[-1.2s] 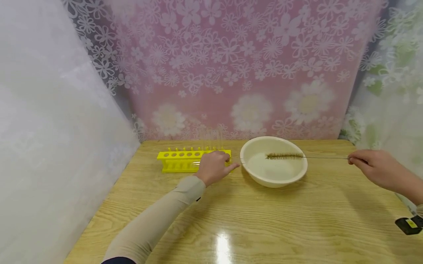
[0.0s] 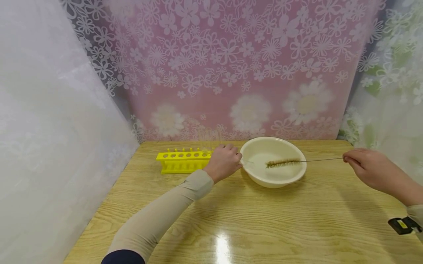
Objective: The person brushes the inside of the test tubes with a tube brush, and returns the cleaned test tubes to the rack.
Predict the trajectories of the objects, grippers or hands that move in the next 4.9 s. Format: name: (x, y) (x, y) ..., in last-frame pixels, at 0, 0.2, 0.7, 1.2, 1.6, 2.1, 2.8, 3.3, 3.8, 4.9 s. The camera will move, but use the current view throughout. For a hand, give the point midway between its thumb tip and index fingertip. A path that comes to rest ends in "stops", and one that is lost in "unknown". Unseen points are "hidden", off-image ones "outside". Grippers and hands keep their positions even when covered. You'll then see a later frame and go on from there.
wire-handled tube brush: (306, 161) (305, 161) (304, 161) (301, 162) (295, 161) (293, 161) (293, 161) (293, 160) (289, 160) (286, 165)
clear glass test tube: (229, 158) (229, 158) (232, 156) (226, 157) (223, 153) (181, 142) (154, 133) (158, 141) stops
left hand: (244, 161) (245, 161) (246, 159) (244, 161) (233, 154) (195, 136) (165, 130) (169, 141) (169, 146) (206, 146)
right hand: (346, 158) (345, 158) (343, 157) (340, 158) (334, 157) (330, 158) (331, 158) (328, 156) (322, 157) (317, 163)

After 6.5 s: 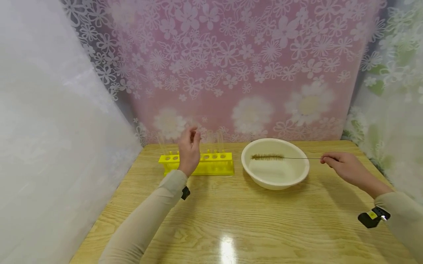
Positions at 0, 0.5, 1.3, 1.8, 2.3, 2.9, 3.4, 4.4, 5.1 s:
wire-handled tube brush: (289, 158) (290, 156) (290, 155) (289, 158) (279, 165) (257, 167) (243, 171) stops
clear glass test tube: (194, 133) (209, 148) (220, 166) (222, 165) (230, 170) (235, 171) (239, 171) stops
left hand: (205, 130) (223, 146) (235, 166) (238, 167) (243, 171) (249, 172) (253, 172) stops
right hand: (324, 157) (325, 156) (328, 154) (327, 155) (316, 156) (291, 161) (277, 167) (281, 173) (281, 171)

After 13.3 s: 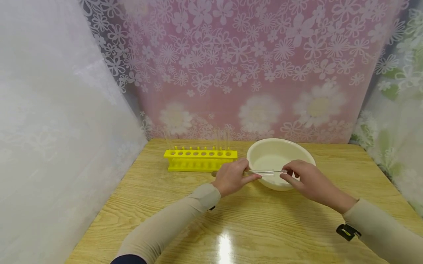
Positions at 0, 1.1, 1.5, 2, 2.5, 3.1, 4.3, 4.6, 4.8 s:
wire-handled tube brush: (250, 172) (251, 174) (251, 174) (255, 176) (278, 174) (282, 171) (270, 173) (287, 169) (291, 168)
clear glass test tube: (243, 173) (245, 174) (245, 174) (248, 176) (239, 173) (233, 171) stops
left hand: (257, 176) (258, 177) (257, 178) (258, 180) (249, 176) (245, 175) stops
right hand: (285, 177) (293, 175) (286, 181) (291, 182) (320, 177) (321, 173) (309, 174) (327, 170) (331, 168)

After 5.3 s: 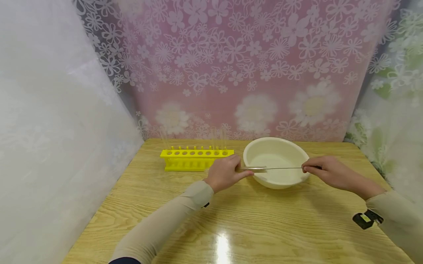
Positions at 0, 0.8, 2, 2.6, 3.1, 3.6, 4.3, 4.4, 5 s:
wire-handled tube brush: (268, 169) (253, 170) (244, 170) (270, 168) (297, 165) (318, 163) stops
clear glass test tube: (236, 169) (235, 170) (239, 170) (232, 169) (233, 167) (231, 163) (235, 160) stops
left hand: (248, 173) (246, 173) (253, 173) (245, 172) (243, 169) (244, 166) (251, 162) stops
right hand: (307, 169) (291, 172) (281, 172) (305, 169) (339, 166) (362, 164) (360, 162) stops

